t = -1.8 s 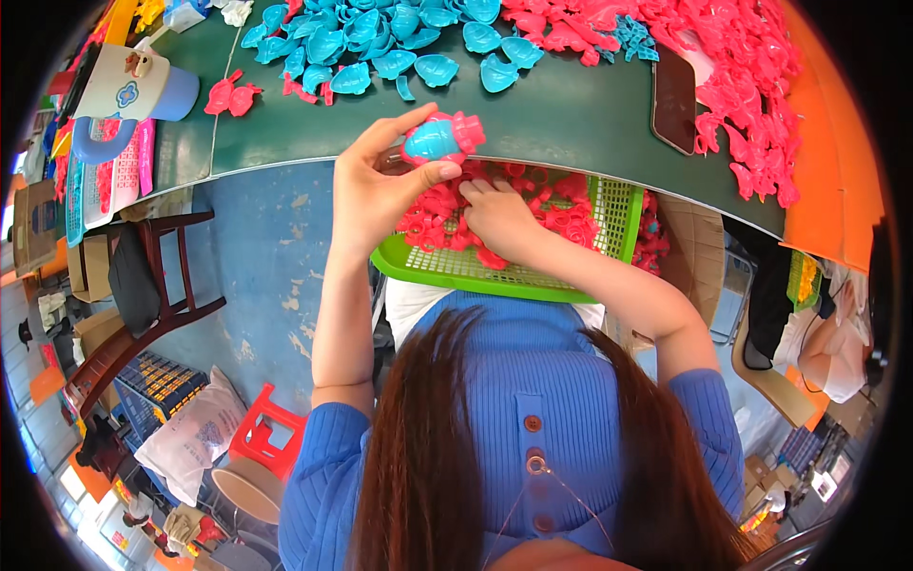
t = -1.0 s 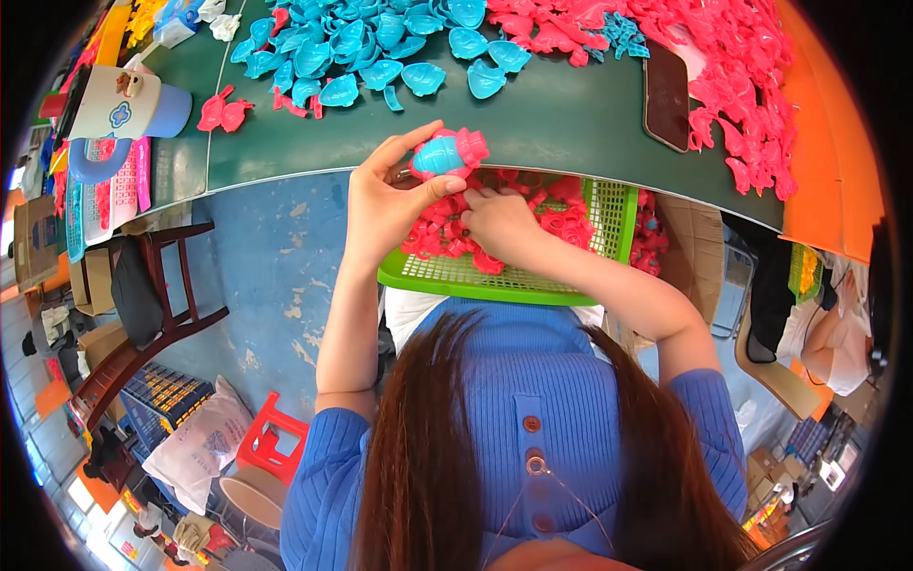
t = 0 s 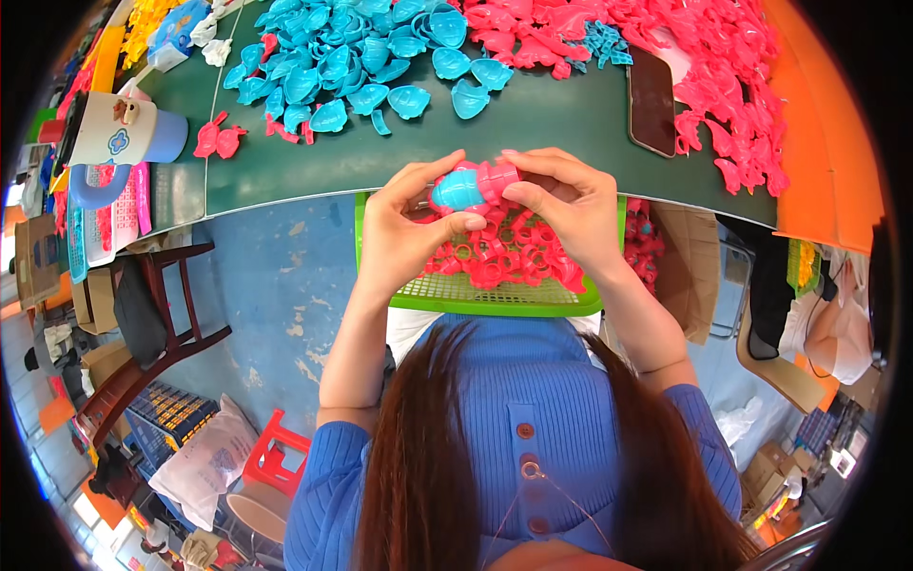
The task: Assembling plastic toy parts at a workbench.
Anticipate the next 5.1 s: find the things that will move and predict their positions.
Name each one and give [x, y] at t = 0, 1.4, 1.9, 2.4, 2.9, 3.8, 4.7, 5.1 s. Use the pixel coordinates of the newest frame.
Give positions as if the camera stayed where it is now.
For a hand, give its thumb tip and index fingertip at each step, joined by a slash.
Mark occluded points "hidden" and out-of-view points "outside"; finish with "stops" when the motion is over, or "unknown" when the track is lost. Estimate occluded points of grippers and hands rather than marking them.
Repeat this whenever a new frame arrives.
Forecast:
pink and blue plastic toy: [468, 187] [563, 210] hidden hidden hidden hidden hidden hidden
pink plastic ring cap: [506, 178] [592, 207] hidden hidden hidden hidden hidden hidden
pink toy half shell with metal pin: hidden hidden hidden hidden hidden hidden [710, 14] [556, 171]
left hand: [484, 221]/[461, 156] [574, 252]/[562, 178] [598, 274]/[603, 247] [551, 321]/[556, 311] [543, 267]/[547, 267] [549, 305]/[561, 289] [532, 239]/[550, 216] [532, 153]/[562, 153]
right hand: [514, 192]/[506, 155] [589, 231]/[599, 182] [635, 277]/[644, 271] [755, 36]/[757, 28] unknown

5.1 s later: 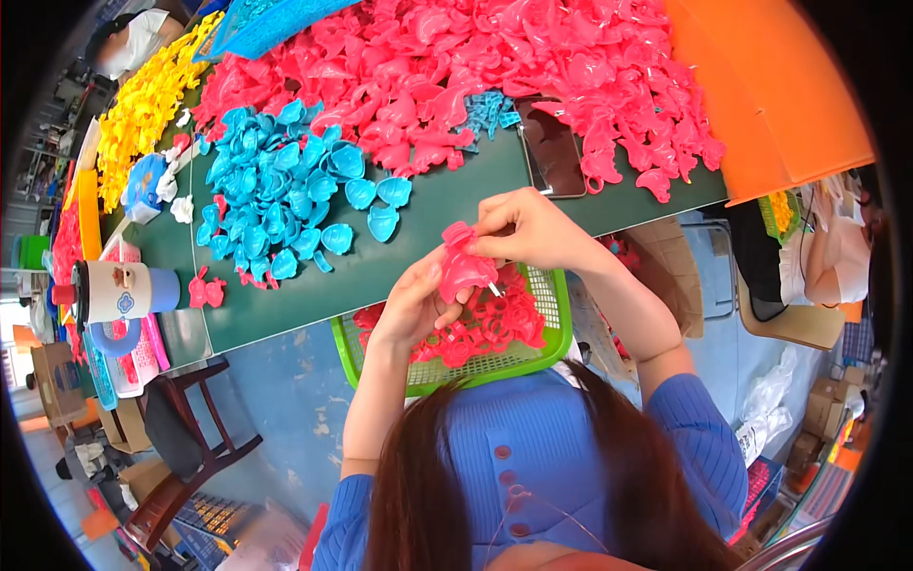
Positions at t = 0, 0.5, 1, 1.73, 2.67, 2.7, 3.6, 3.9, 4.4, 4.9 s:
pink toy half shell with metal pin: [465, 266] [408, 279] [410, 270] [415, 279] [370, 272] [371, 272] [401, 270] [399, 271] [388, 269] [360, 275]
small blue ridged plastic insert: hidden hidden [505, 128] [425, 252] [393, 261] [393, 262] [426, 281] [423, 281] [417, 282] [383, 292]
blue leaf-shaped plastic shell: [394, 191] [394, 191] [394, 191] [394, 191] [400, 185] [403, 180] [387, 245] [385, 247] [383, 251] [362, 258]
left hand: [435, 263]/[472, 242] [380, 285]/[404, 241] [417, 288]/[394, 248] [450, 292]/[392, 255] [379, 285]/[351, 256] [378, 286]/[351, 257] [384, 276]/[389, 258] [379, 276]/[386, 258] [428, 305]/[348, 240] [401, 305]/[332, 249]
right hand: [474, 249]/[475, 244] [515, 121]/[515, 111] [511, 127]/[507, 118] [441, 260]/[437, 252] [408, 176]/[399, 168] [411, 168]/[404, 160] [410, 238]/[406, 228] [405, 241]/[402, 232] [399, 245]/[394, 230] [379, 258]/[383, 247]

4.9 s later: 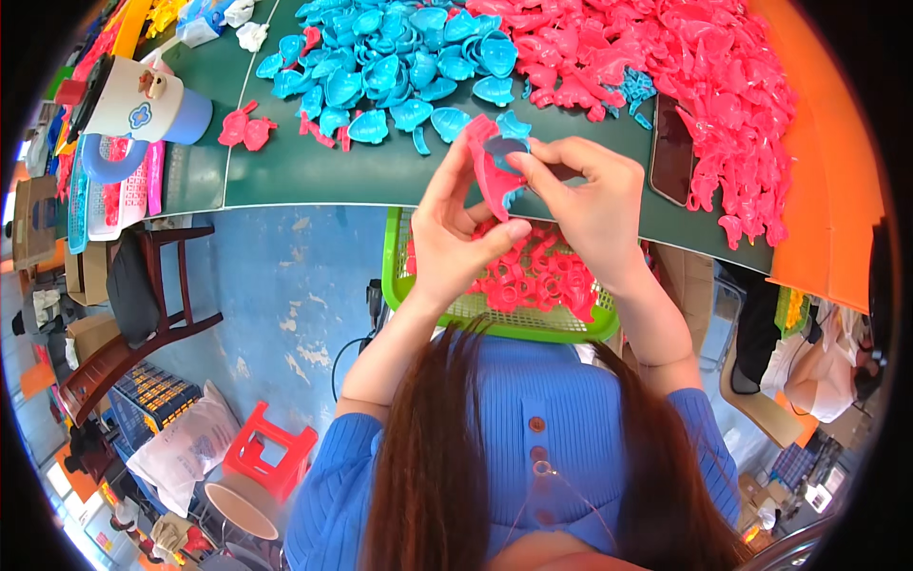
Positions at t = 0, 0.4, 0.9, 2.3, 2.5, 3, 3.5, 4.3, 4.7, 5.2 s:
pink toy half shell with metal pin: [489, 168] [428, 156] [396, 161] [431, 166] [450, 168] [489, 200] [493, 189] [500, 171] [503, 165] [495, 181]
small blue ridged plastic insert: [509, 198] [445, 176] [412, 180] [442, 186] [461, 190] [498, 207] [497, 187] [505, 169] [507, 156] hidden
blue leaf-shaped plastic shell: [505, 151] [456, 149] [422, 155] [457, 159] [477, 162] hidden hidden hidden hidden [510, 187]
pink toy half shell: hidden hidden hidden [559, 155] [568, 166] [523, 184] [525, 180] [530, 167] [531, 160] [522, 160]
left hand: [525, 222]/[464, 126] [430, 185]/[423, 133] [395, 192]/[391, 139] [430, 196]/[426, 144] [454, 190]/[447, 143] [475, 196]/[492, 162] [470, 179]/[507, 180] [492, 186]/[504, 158] [517, 200]/[503, 152] [482, 180]/[494, 171]
right hand: [525, 161]/[532, 152] [495, 170]/[487, 159] [471, 253]/[458, 235] [590, 169]/[558, 153] [582, 186]/[578, 148] [535, 224]/[535, 161] [531, 218]/[525, 159] [531, 193]/[529, 146] [537, 187]/[534, 138] [526, 224]/[521, 143]

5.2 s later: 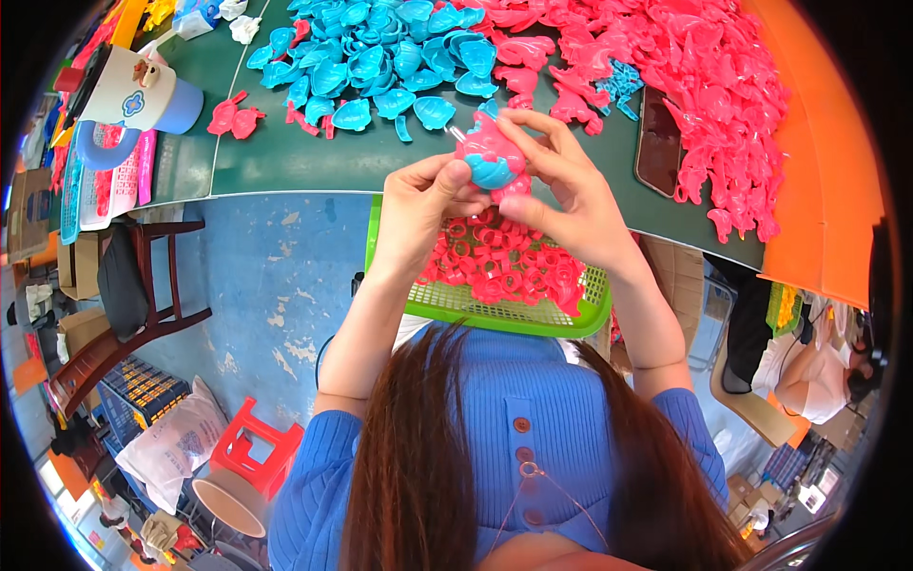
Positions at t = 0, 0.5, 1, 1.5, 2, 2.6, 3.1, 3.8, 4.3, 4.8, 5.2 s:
pink toy half shell with metal pin: [475, 167] [489, 180] [488, 219] [428, 192] [450, 216] [487, 229] [508, 239] hidden hidden hidden hidden
blue leaf-shaped plastic shell: [489, 171] [494, 160] [488, 197] [429, 173] [450, 195] [485, 207] [508, 216] hidden hidden hidden hidden
pink toy half shell: [502, 146] [516, 147] [494, 174] [437, 153] [458, 175] [497, 187] [521, 196] hidden hidden hidden hidden
pink plastic ring cap: hidden hidden hidden hidden [501, 224] [539, 209] [549, 218] hidden hidden hidden hidden
pink toy half shell with metal pin: hidden hidden hidden hidden hidden hidden hidden hidden hidden [683, 124] [574, 154]
left hand: [462, 166]/[475, 159] [471, 168]/[476, 168] [493, 236]/[483, 159] [436, 202]/[415, 153] [458, 229]/[441, 174] [489, 245]/[473, 180] [516, 255]/[498, 187] [724, 528]/[731, 488] [766, 387]/[781, 407] [602, 203]/[674, 223] [560, 163]/[563, 133]
right hand: [505, 209]/[501, 128] [505, 204]/[516, 128] [519, 221]/[518, 171] [458, 260]/[463, 252] [496, 245]/[501, 221] [541, 228]/[538, 187] [545, 246]/[560, 205] [654, 295]/[650, 297] [621, 284]/[616, 281] [684, 128]/[700, 127] [584, 182]/[601, 170]

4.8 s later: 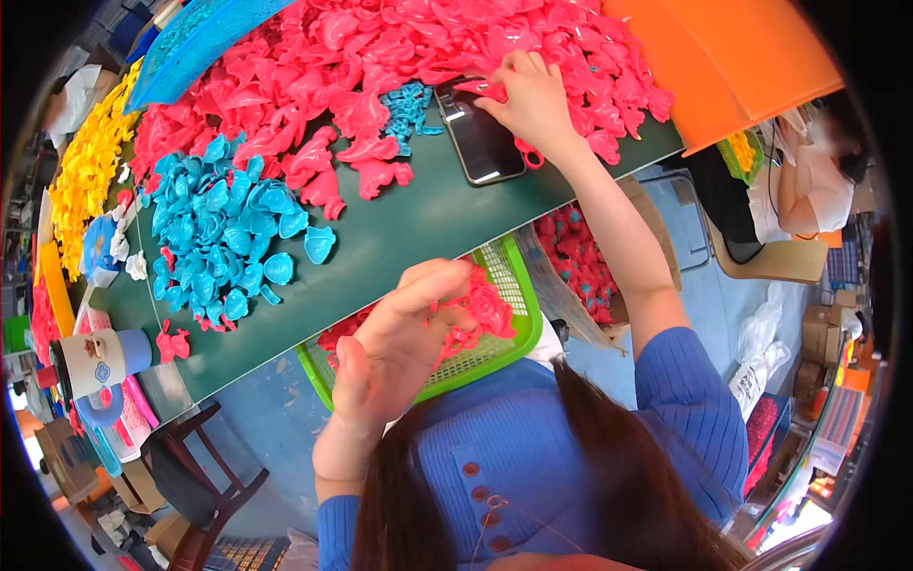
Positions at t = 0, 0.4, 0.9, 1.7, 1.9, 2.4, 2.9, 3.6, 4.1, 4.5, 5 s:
pink toy half shell with metal pin: [485, 90] [376, 235] [343, 278] [350, 284] [353, 292] [355, 292] [350, 298] [321, 305] [330, 318] [303, 316] [257, 331]
small blue ridged plastic insert: hidden hidden hidden [332, 247] [331, 264] [338, 267] [340, 275] [328, 281] [332, 288] [313, 300] [270, 313]
left hand: [315, 352]/[441, 268] [363, 259]/[366, 216] [312, 290]/[331, 245] [301, 289]/[347, 262] [303, 291]/[358, 274] [305, 290]/[364, 279] [303, 293]/[359, 284] [346, 318]/[291, 276] [359, 320]/[295, 282] [317, 325]/[280, 292] [256, 342]/[242, 319]
right hand: [487, 93]/[502, 77] [401, 250]/[405, 230] [440, 119]/[441, 113] [360, 244]/[342, 240] [361, 258]/[341, 257] [367, 260]/[348, 261] [377, 287]/[352, 279] [363, 306]/[333, 283] [355, 297]/[341, 290] [340, 300]/[329, 297] [287, 253]/[268, 251]

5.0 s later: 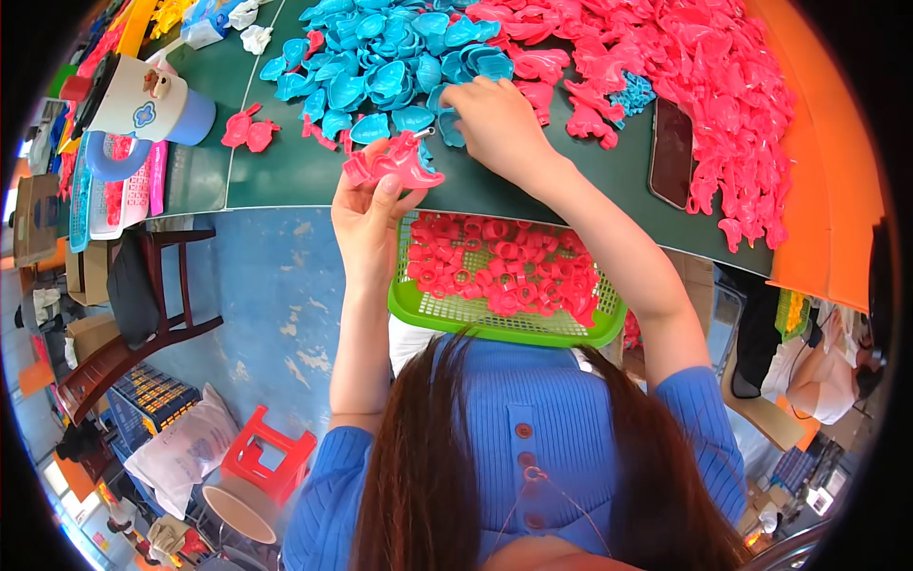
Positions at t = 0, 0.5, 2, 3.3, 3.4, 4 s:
pink toy half shell with metal pin: [395, 166] [475, 178] [467, 169] [466, 162] [463, 162] [500, 197]
small blue ridged plastic insert: [425, 158] [507, 191] [482, 192] [466, 179] [461, 179] [511, 203]
blue leaf-shaped plastic shell: hidden [517, 129] [486, 154] [498, 165] [495, 165] hidden
pink toy half shell: hidden hidden hidden [592, 85] [585, 106] [539, 192]
left hand: [392, 174]/[379, 144] [465, 181]/[463, 152] [471, 210]/[459, 143] [434, 165]/[467, 132] [432, 167]/[464, 134] [475, 179]/[511, 166]
right hand: [463, 120]/[449, 104] [535, 130]/[530, 114] [507, 170]/[510, 162] [590, 104]/[585, 62] [585, 127]/[579, 84] [558, 232]/[553, 170]

